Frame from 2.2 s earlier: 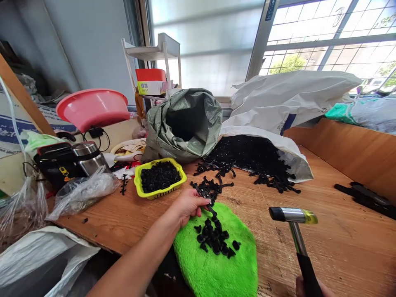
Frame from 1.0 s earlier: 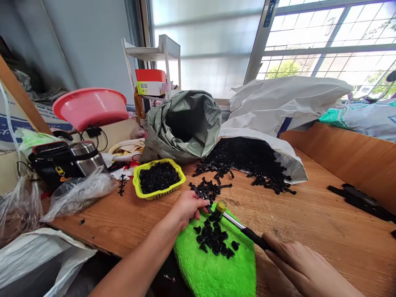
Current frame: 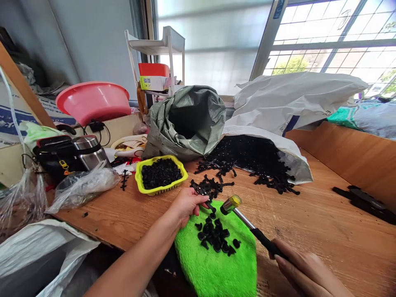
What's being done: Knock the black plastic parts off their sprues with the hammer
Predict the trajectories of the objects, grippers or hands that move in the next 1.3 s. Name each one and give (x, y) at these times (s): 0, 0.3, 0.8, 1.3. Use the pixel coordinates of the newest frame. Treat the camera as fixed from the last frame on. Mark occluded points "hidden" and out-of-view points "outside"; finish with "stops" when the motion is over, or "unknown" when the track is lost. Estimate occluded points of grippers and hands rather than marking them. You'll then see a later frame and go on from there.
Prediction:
mallet with black and yellow head: (251, 227) (251, 227) (246, 223) (241, 228)

